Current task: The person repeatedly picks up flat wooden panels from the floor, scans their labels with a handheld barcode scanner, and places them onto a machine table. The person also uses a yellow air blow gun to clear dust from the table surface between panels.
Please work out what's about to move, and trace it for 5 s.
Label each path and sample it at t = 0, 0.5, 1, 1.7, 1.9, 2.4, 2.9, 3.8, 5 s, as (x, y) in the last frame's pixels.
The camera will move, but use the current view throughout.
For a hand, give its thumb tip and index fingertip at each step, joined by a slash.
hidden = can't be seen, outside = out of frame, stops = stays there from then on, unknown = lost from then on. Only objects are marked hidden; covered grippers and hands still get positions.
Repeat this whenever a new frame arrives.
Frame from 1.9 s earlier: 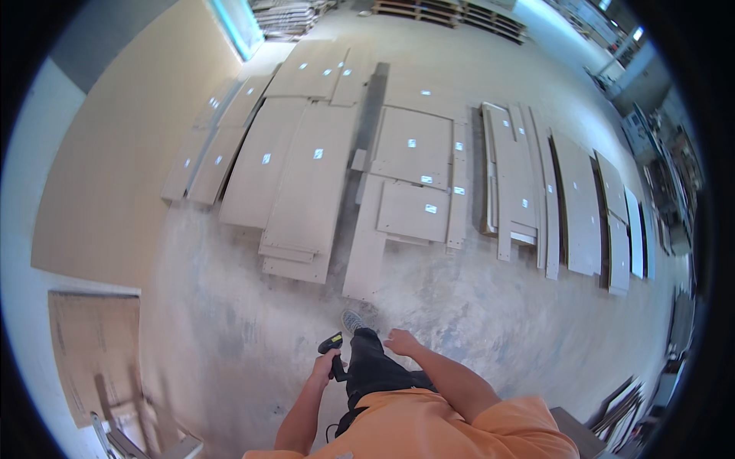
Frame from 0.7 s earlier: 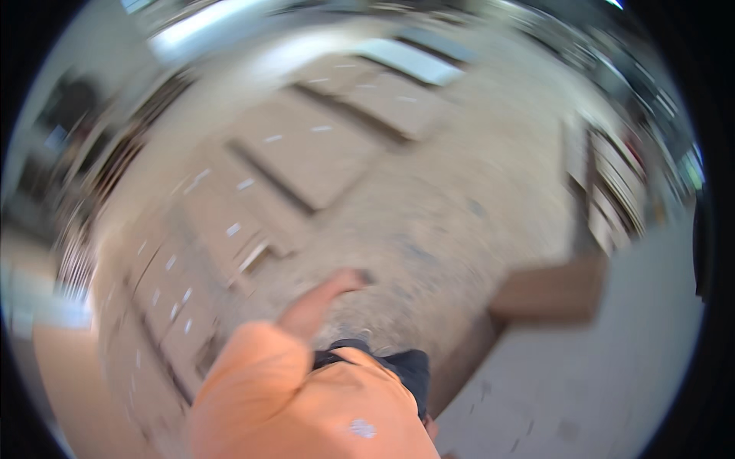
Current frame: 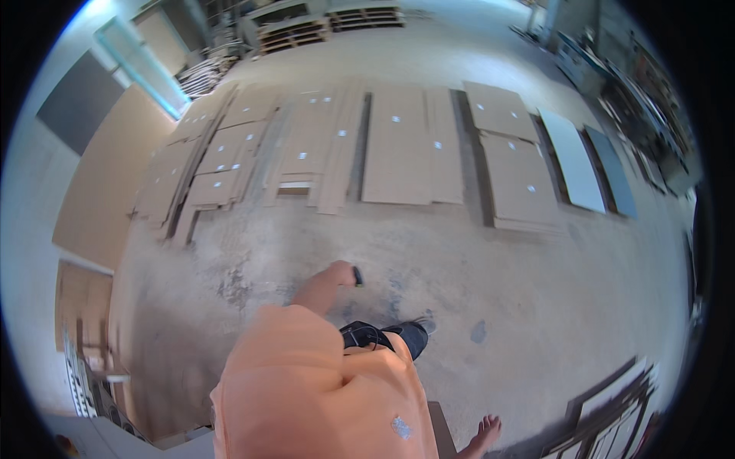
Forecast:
black handheld barcode scanner: (356, 275) (527, 301) (604, 398) (617, 424) (618, 426) (622, 423) (622, 422) (610, 438) hidden
left hand: (346, 286)/(343, 281) (523, 305)/(520, 297) (601, 400)/(601, 393) (616, 426)/(616, 420) (618, 426)/(620, 421) (621, 424)/(622, 419) (622, 422)/(623, 419) (610, 440)/(607, 440) unknown
right hand: (498, 419)/(495, 417) (452, 453)/(447, 452) outside outside outside (602, 450)/(598, 451) (603, 441)/(597, 444) (604, 443)/(599, 444) unknown

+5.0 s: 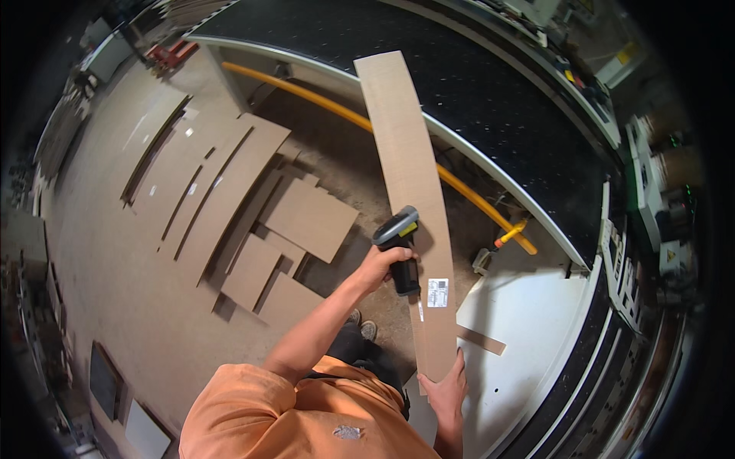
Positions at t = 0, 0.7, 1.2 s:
black handheld barcode scanner: (397, 233) (396, 82) (404, 70)
narrow wooden strip with label: (411, 255) (419, 96) (420, 71)
narrow wooden strip with label: (416, 207) (426, 89) (429, 65)
left hand: (408, 250)/(413, 252) (400, 95)/(395, 97) (395, 76)/(384, 75)
right hand: (423, 377)/(462, 349) (475, 195)/(492, 169) (512, 203)/(523, 200)

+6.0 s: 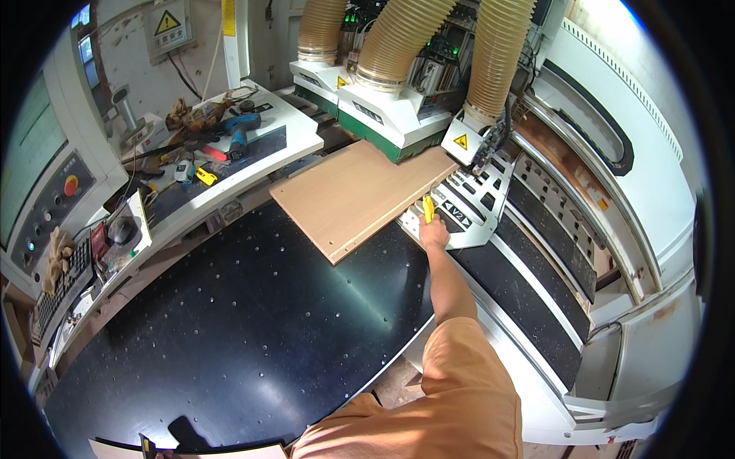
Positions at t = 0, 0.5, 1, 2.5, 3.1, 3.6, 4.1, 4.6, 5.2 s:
black handheld barcode scanner: hidden hidden (153, 452) outside outside (175, 450) (212, 369) (219, 363) (214, 372)
narrow wooden strip with label: hidden hidden outside outside outside (193, 444) (162, 369) (187, 277) (231, 227)
wide drilled wooden panel with groove: (358, 195) (358, 195) (358, 195) (358, 195) (358, 195) (229, 290) (275, 352) stops
yellow air blow gun: (428, 209) (427, 210) (433, 210) (433, 335) hidden hidden hidden hidden hidden
right hand: (422, 215)/(434, 220) (420, 216)/(433, 220) (426, 212)/(433, 221) (424, 335)/(426, 331) outside/(238, 437) (250, 344)/(245, 334) (249, 334)/(219, 307) (281, 247)/(254, 228) (237, 234)/(247, 218)

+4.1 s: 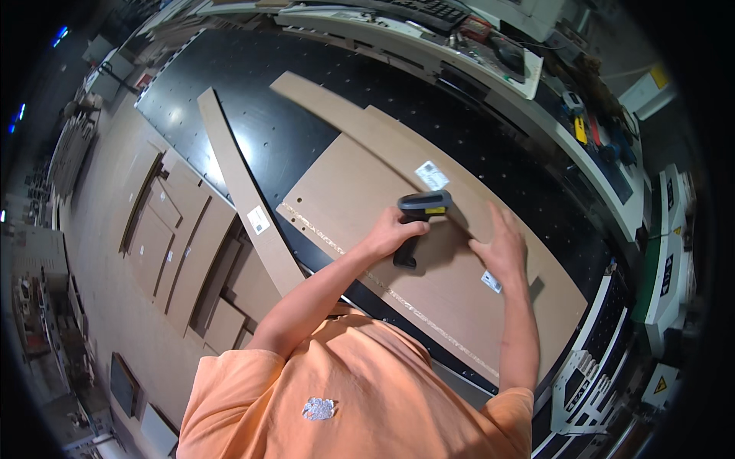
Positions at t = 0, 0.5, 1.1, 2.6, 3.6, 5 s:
black handheld barcode scanner: (421, 209) (429, 213) (413, 208) (370, 242) (201, 404) (239, 408)
narrow wooden strip with label: (396, 147) (491, 145) (548, 179) (563, 186) hidden hidden
wide drilled wooden panel with groove: (431, 252) (431, 252) (431, 252) (440, 251) (292, 350) (256, 363)
left hand: (427, 222)/(426, 226) (430, 231)/(422, 234) (416, 223)/(410, 227) (372, 258)/(369, 269) (206, 415)/(208, 403) (239, 405)/(244, 403)
right hand: (475, 242)/(494, 201) (554, 246)/(564, 212) (542, 188)/(557, 192) (545, 329)/(565, 325) (466, 441)/(465, 426) (236, 257)/(252, 255)

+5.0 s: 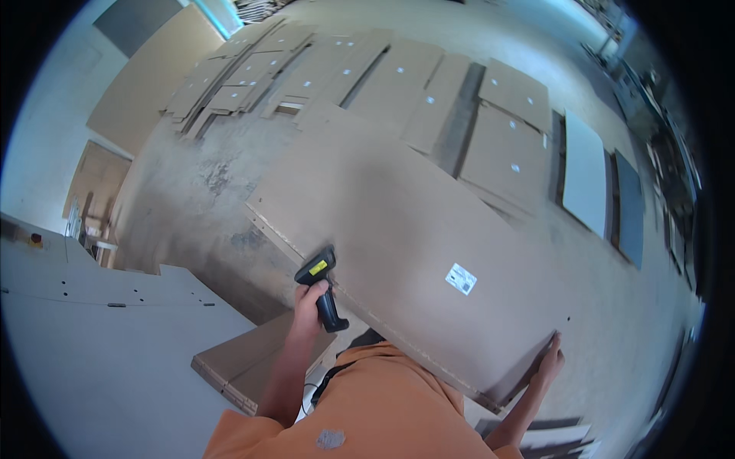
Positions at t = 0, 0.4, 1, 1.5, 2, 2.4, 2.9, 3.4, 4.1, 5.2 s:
black handheld barcode scanner: (317, 271) (298, 224) (223, 202) (187, 145) (159, 150) (159, 121) (146, 113) (165, 100) (188, 57) (186, 59)
wide drilled wooden panel with groove: (408, 252) (380, 199) (300, 171) (248, 126) (206, 125) (204, 114) (180, 94) (185, 90) (243, 35) (283, 3)
left hand: (322, 281)/(328, 282) (307, 230)/(312, 231) (227, 200)/(234, 206) (189, 142)/(195, 146) (160, 147)/(164, 150) (160, 119)/(162, 123) (146, 112)/(149, 114) (165, 100)/(167, 102) (186, 58)/(187, 61) (183, 60)/(184, 63)
right hand: (559, 333)/(546, 343) (547, 214)/(550, 233) (403, 102)/(420, 113) (314, 58)/(329, 63) (242, 68)/(254, 69) (235, 72)/(245, 76) (200, 58)/(203, 62) (178, 70)/(182, 74) (212, 44)/(215, 43) (220, 60)/(221, 61)

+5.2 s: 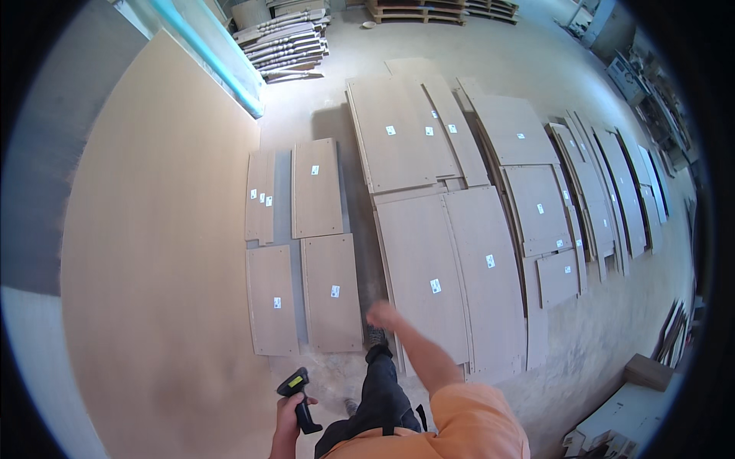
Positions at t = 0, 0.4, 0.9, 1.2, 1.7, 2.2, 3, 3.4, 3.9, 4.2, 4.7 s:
black handheld barcode scanner: (294, 386) (344, 422) (463, 449) (457, 411) (555, 345) (636, 349) (657, 280) (676, 318) (671, 284) (679, 309) (675, 350)
left hand: (299, 396)/(307, 400) (352, 436)/(355, 433) outside/(455, 453) (453, 422)/(451, 410) (552, 356)/(549, 345) (634, 351)/(634, 344) (657, 285)/(656, 278) (676, 316)/(675, 313) (671, 289)/(669, 285) (679, 310)/(679, 306) (676, 349)/(676, 346)
right hand: (369, 320)/(371, 322) (421, 404)/(420, 407) (457, 444)/(456, 442) outside (512, 450)/(507, 452) (580, 398)/(577, 398) (636, 361)/(634, 361) (643, 354)/(641, 354) (671, 343)/(670, 343) (666, 360)/(665, 359) (653, 384)/(652, 384)

